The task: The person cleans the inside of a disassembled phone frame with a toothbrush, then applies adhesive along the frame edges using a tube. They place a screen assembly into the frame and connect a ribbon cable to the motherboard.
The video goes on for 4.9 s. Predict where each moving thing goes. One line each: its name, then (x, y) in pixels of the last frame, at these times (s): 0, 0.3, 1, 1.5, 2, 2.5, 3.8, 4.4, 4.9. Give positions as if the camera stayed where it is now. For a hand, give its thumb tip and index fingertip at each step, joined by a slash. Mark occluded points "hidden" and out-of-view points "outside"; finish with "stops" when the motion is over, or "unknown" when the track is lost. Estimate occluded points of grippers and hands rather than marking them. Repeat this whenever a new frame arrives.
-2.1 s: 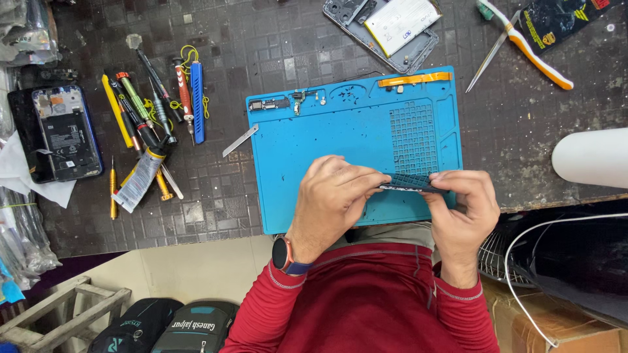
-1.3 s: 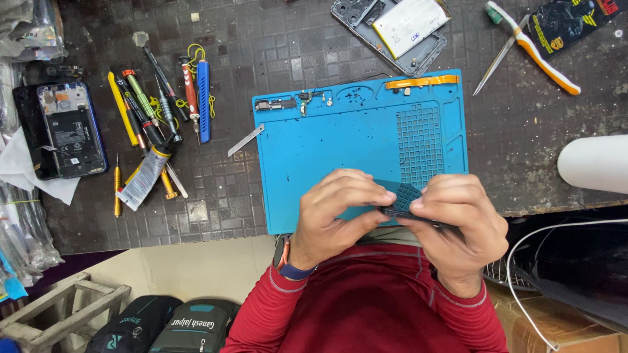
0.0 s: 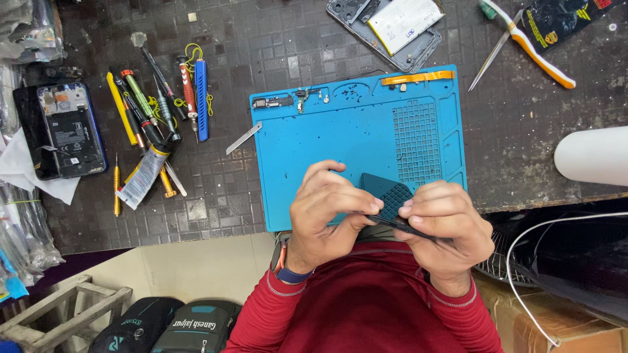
phone screen and frame assembly: (395, 204) (394, 202) (393, 203) (372, 197) (357, 185) (361, 187) (374, 182) (362, 174) (357, 175)
left hand: (379, 212)/(369, 207) (379, 215)/(372, 205) (388, 226)/(378, 211) (351, 205)/(342, 191) (346, 192)/(341, 175) (341, 188)/(334, 180) (342, 182)/(334, 171) (329, 171)/(324, 136) (347, 170)/(352, 155)
right hand: (386, 228)/(415, 218) (387, 226)/(415, 218) (379, 226)/(407, 218) (387, 201)/(399, 201) (366, 195)/(367, 184) (373, 194)/(378, 186) (404, 184)/(410, 180) (390, 195)/(393, 175) (379, 208)/(385, 183)

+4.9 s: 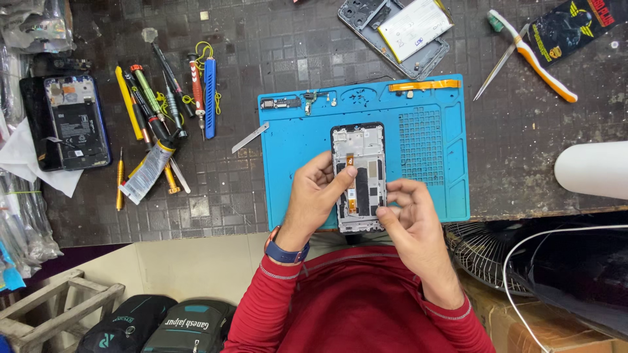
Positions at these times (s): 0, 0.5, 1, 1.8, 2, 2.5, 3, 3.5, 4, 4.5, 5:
black and silver speaker module: (280, 103) (280, 103) (280, 103) (284, 103) (284, 102) (279, 101) (279, 110) (270, 95) hidden hidden hidden
left hand: (352, 171)/(356, 156) (370, 177)/(372, 151) (382, 172)/(389, 156) (280, 112)/(275, 91) (280, 111)/(275, 93) (278, 104)/(273, 101) (261, 98)/(266, 106) (261, 99)/(253, 99) (314, 119)/(296, 101) (310, 108)/(300, 104) (307, 104)/(299, 103)
right hand: (381, 209)/(388, 185) (419, 188)/(419, 183) (440, 179)/(435, 173) stops

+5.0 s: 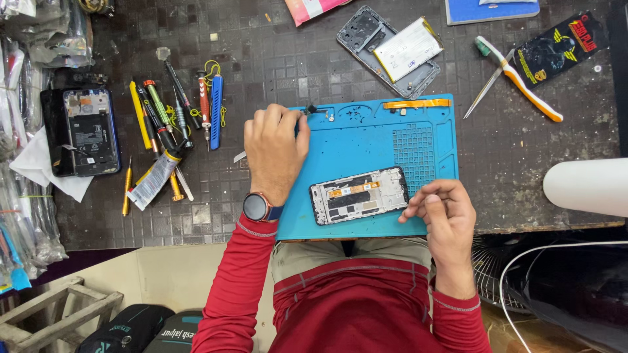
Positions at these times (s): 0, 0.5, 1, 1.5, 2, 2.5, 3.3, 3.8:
small charging circuit board: (310, 110) (359, 158) (370, 181) (373, 188) (371, 188) (343, 174) (346, 176) (355, 173)
thin black antenna cable: (353, 101) (367, 128) (355, 153) (389, 183) (386, 194) (458, 190) (411, 130) (411, 130)
left hand: (306, 119)/(299, 118) (349, 165)/(346, 158) (360, 192)/(362, 181) (367, 195)/(370, 173) (364, 192)/(368, 177) (343, 180)/(344, 167) (343, 180)/(346, 172) (349, 174)/(353, 170)
right hand: (429, 195)/(425, 190) (418, 191)/(414, 179) (379, 180)/(381, 169) (388, 182)/(396, 184) (381, 197)/(395, 199) (415, 168)/(431, 166) (410, 165)/(405, 141) (397, 153)/(400, 150)

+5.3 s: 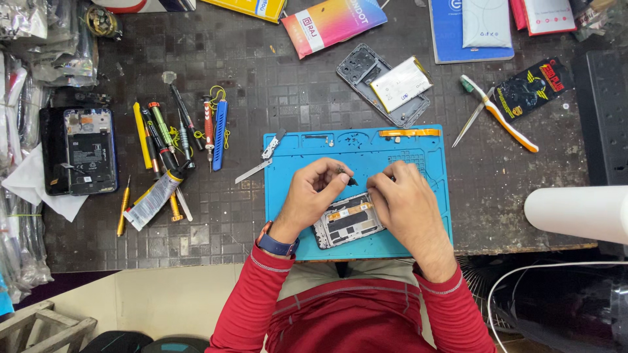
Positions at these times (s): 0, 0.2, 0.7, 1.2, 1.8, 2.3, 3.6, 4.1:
metal tweezers: (473, 118) (473, 118) (473, 118) (473, 118) (462, 114) (473, 138) (395, 206) (393, 206)
left hand: (345, 177)/(350, 175) (345, 177)/(350, 174) (346, 177)/(350, 174) (345, 177)/(349, 174) (345, 176)/(350, 165) (345, 176)/(349, 162) (355, 179)/(355, 165) (355, 179)/(355, 165)
right hand: (372, 193)/(371, 185) (373, 193)/(370, 183) (368, 193)/(372, 188) (382, 169)/(382, 158) (456, 139)/(467, 132) (473, 171)/(472, 167) (367, 194)/(379, 189) (366, 194)/(378, 190)

